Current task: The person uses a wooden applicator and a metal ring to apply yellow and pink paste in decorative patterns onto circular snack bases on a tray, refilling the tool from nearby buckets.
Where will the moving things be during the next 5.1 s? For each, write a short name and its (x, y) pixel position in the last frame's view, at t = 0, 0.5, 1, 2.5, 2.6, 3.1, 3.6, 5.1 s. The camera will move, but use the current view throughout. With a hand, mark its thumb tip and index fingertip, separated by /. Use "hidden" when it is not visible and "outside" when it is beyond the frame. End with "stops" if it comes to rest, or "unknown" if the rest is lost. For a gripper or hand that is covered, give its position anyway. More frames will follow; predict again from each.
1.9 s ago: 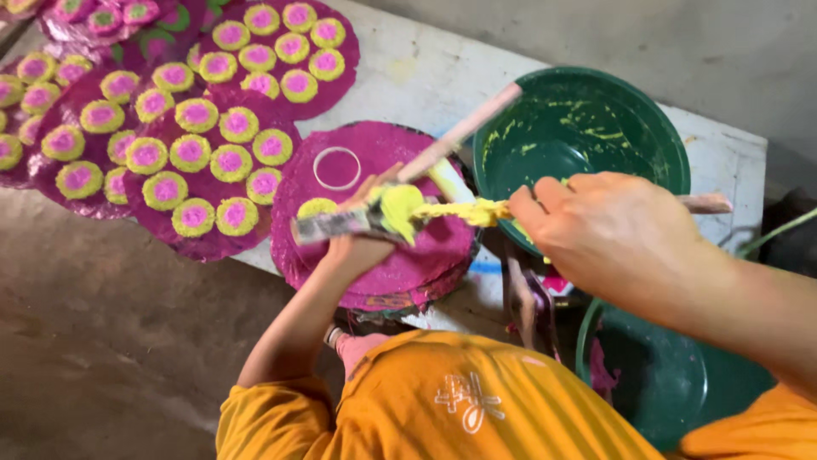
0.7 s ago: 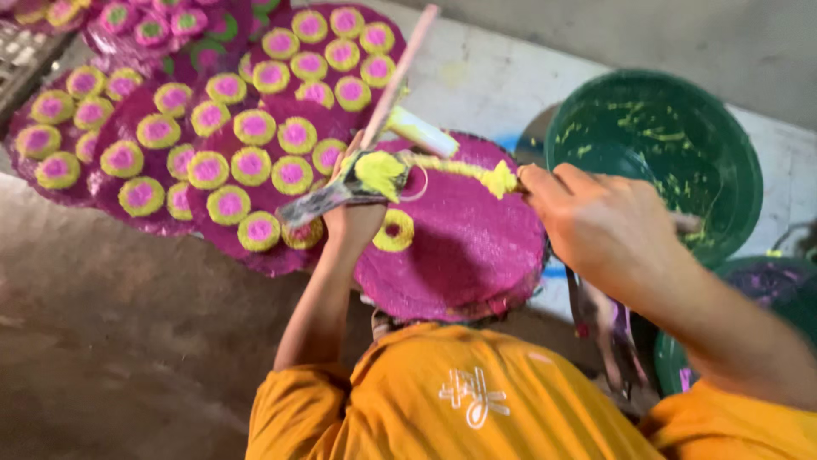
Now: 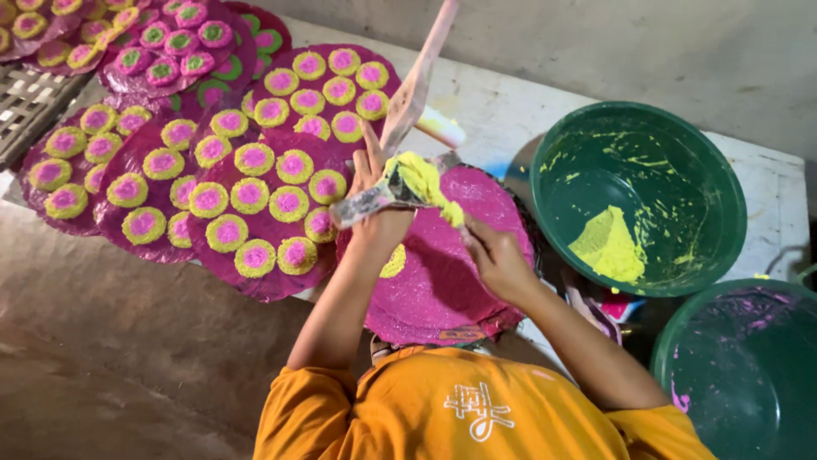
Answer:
wooden paste press with brass nozzle: (403, 172) (422, 171) (444, 236) (497, 244) (500, 246) (487, 250) (391, 290) (401, 257)
wooden paste spatula: (466, 234) (526, 193) (633, 273) stops
thin metal ring: (398, 203) (398, 203) (398, 203) (398, 203) (398, 203) (393, 262) (391, 272) (391, 272)
round woven tray with magenta liners: (440, 256) (440, 256) (440, 256) (443, 244) (440, 247) (418, 252) stops
left hand: (416, 178)/(402, 152) (386, 163)/(402, 127) (446, 278)/(450, 249) (379, 222)/(375, 204) (378, 248)/(371, 227) (389, 296)/(398, 282) (308, 208)/(369, 185) (334, 198)/(336, 208)
right hand: (466, 235)/(464, 214) (531, 196)/(515, 178) (583, 209)/(609, 150) (481, 322)/(477, 279) (480, 322)/(478, 288) (459, 318)/(463, 284) (462, 316)/(431, 334) (440, 269)/(455, 302)

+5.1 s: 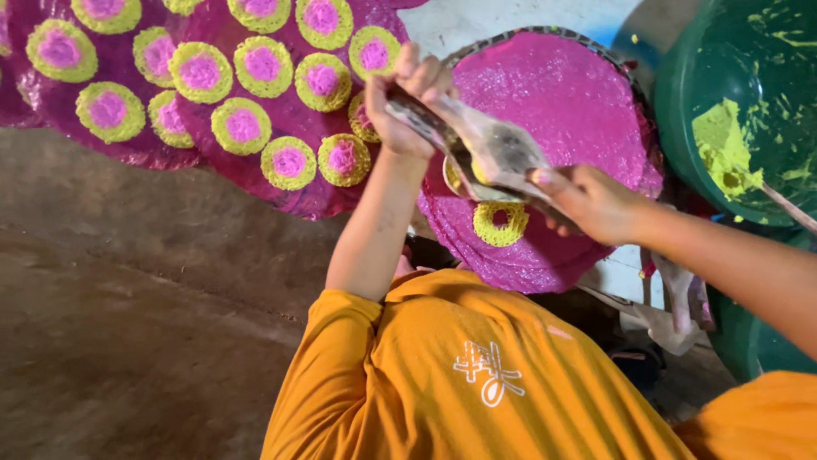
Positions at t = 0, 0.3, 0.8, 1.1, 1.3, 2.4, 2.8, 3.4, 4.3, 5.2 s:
wooden paste press with brass nozzle: (492, 156) (619, 136) (682, 149) (621, 130) (538, 132) (488, 83) (576, 90) (663, 149) (648, 300) (771, 174)
thin metal ring: (467, 176) (467, 176) (478, 135) (476, 110) (476, 114) (476, 114) (476, 114) (470, 109) (529, 77) (529, 77)
left hand: (394, 61)/(403, 81) (475, 139)/(475, 87) (470, 175)/(472, 84) (491, 115)/(491, 31) (424, 7)/outside outside/(406, 10) (467, 57)/(465, 37) (472, 139)/(451, 63) (594, 225)/(614, 168) (657, 211)/(681, 216)
right hand: (542, 174)/(542, 207) (715, 178)/(619, 176) (761, 212)/(632, 194) (691, 180)/(599, 184) (600, 158)/(556, 185) (523, 104)/(525, 121) (633, 118)/(602, 151) (688, 214)/(611, 191) (755, 334)/(777, 269) outside

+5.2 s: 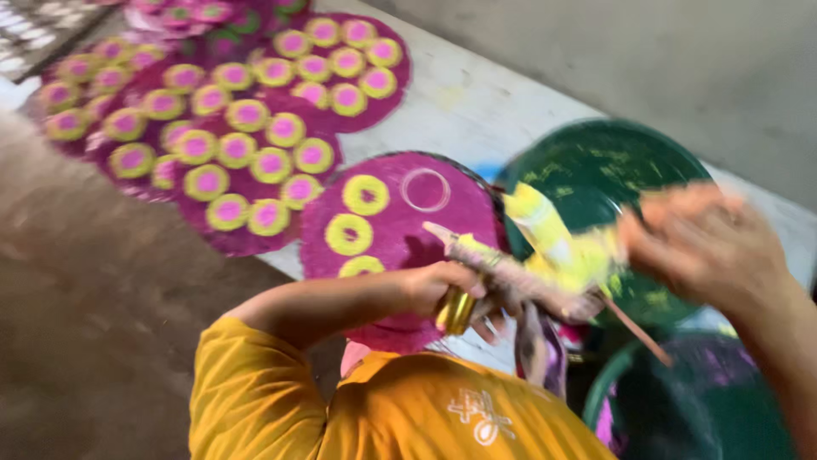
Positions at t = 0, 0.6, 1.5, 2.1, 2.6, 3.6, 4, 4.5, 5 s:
wooden paste press with brass nozzle: (543, 268) (485, 204) (487, 196) (495, 237) (402, 192) (323, 294) (374, 268) (439, 286) (410, 259)
wooden paste spatula: (625, 319) (643, 297) (570, 249) (568, 279) (623, 294) (592, 277) stops
thin metal ring: (425, 190) (425, 190) (425, 190) (425, 190) (425, 190) (425, 190) (425, 190) (425, 190) (387, 223)
round woven tray with magenta liners: (402, 249) (402, 249) (402, 249) (402, 249) (402, 249) (402, 249) (402, 249) (411, 260) (357, 238)
left hand: (472, 293)/(502, 306) (509, 217)/(498, 184) (499, 203)/(496, 171) (512, 257)/(512, 221) (409, 231)/(408, 222) (341, 325)/(360, 308) (335, 261)/(371, 251) (355, 222)/(363, 205) (344, 246)/(369, 224)
right hand: (639, 228)/(633, 221) (647, 312)/(643, 310) (577, 266)/(569, 234) (542, 279)/(544, 268) (613, 285)/(613, 285) (313, 299)/(311, 255) (361, 342)/(366, 318) (389, 344)/(406, 317) (363, 320)/(386, 282)

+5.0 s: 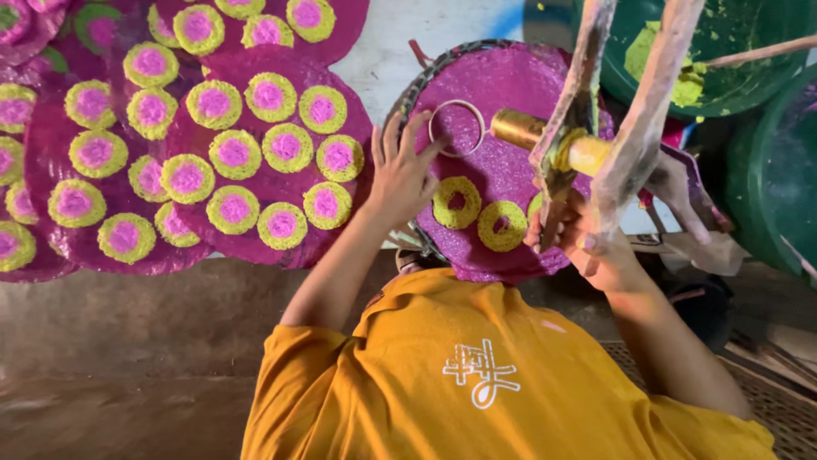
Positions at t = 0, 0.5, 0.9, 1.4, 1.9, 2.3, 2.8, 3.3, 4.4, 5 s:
wooden paste press with brass nozzle: (581, 153) (577, 169) (573, 169) (539, 159) (494, 155) (462, 125) (472, 122) (473, 132) (672, 99) (530, 102)
thin metal ring: (457, 128) (443, 150) (447, 153) (446, 152) (440, 157) (440, 157) (440, 157) (440, 157) (473, 105) (470, 108)
left hand: (429, 179)/(444, 140) (411, 214)/(434, 175) (415, 243)/(438, 213) (422, 192)/(435, 165) (359, 93)/(401, 66) (322, 72)/(348, 65) (360, 59)/(374, 65) (370, 58)/(380, 72) (467, 148)/(470, 63) (407, 1)/(470, 4)
right hand: (588, 244)/(538, 191) (581, 250)/(548, 223) (577, 248)/(537, 220) (617, 203)/(530, 215) (564, 169)/(540, 201) (510, 138)/(528, 180) (516, 134)/(535, 165) (516, 140)/(530, 177) (745, 148)/(637, 130) (580, 103)/(552, 147)

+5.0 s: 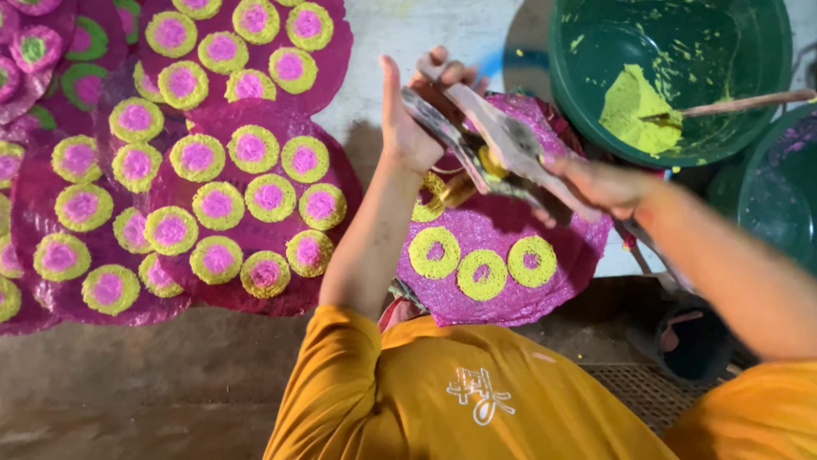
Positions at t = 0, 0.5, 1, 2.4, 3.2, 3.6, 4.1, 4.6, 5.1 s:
wooden paste press with brass nozzle: (500, 151) (449, 121) (452, 111) (577, 195) (641, 413) (727, 239) (569, 93) (554, 97) (562, 87)
wooden paste spatula: (730, 106) (730, 106) (730, 106) (730, 106) (730, 106) (730, 106) (695, 125) (798, 87) (711, 95)
thin metal ring: (446, 152) (446, 152) (446, 152) (497, 195) (490, 189) stops
left hand: (374, 60)/(434, 64) (331, 62)/(368, 83) (349, 46)/(377, 70) (513, 223)/(511, 153) (610, 417)/(604, 393) (613, 275)/(619, 248) (602, 114)/(593, 112) (585, 117)/(577, 115) (592, 108)/(585, 104)
right hand: (552, 150)/(529, 188) (484, 130)/(505, 167) (484, 124)/(492, 129) (596, 252)/(583, 242) (727, 435)/(684, 396) outside (699, 122)/(697, 125) (816, 93)/(806, 86) (706, 106)/(698, 104)

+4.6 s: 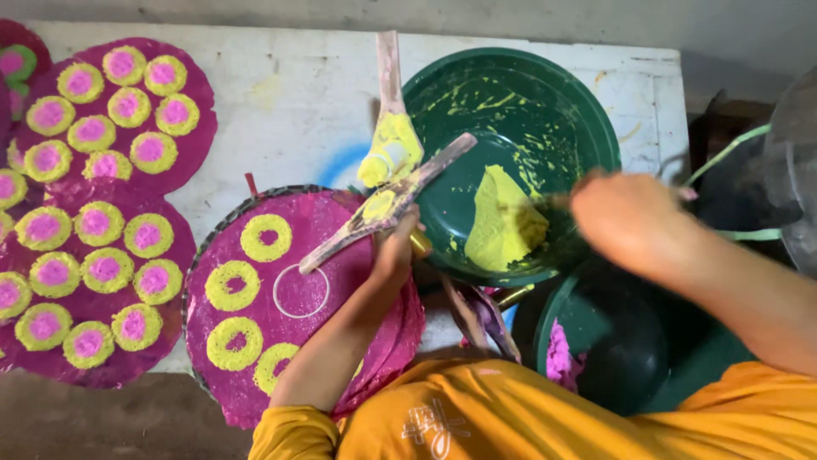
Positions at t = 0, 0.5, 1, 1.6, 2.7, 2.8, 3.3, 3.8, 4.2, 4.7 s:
wooden paste press with brass nozzle: (386, 189) (395, 179) (389, 171) (306, 226) (178, 321) (178, 325) (174, 327) (93, 367) (165, 340) (132, 299)
wooden paste spatula: (594, 201) (558, 189) (516, 210) (512, 263) (204, 354) (209, 368) (241, 354) (169, 379) (204, 354) (229, 344)
left hand: (414, 210)/(414, 206) (423, 201)/(423, 195) (417, 189)/(417, 185) (332, 236)/(333, 209) (218, 348)/(182, 297) (216, 359)/(192, 314) (196, 341)/(158, 298) (111, 344)/(58, 325) (202, 345)/(174, 321) (152, 287)/(103, 274)
right hand: (598, 212)/(598, 201) (548, 201)/(546, 198) (512, 224)/(515, 215) (524, 265)/(491, 271) (187, 391)/(180, 381) (192, 390)/(185, 380) (232, 384)/(225, 365) (176, 407)/(147, 376) (183, 380)/(168, 363) (224, 352)/(194, 319)

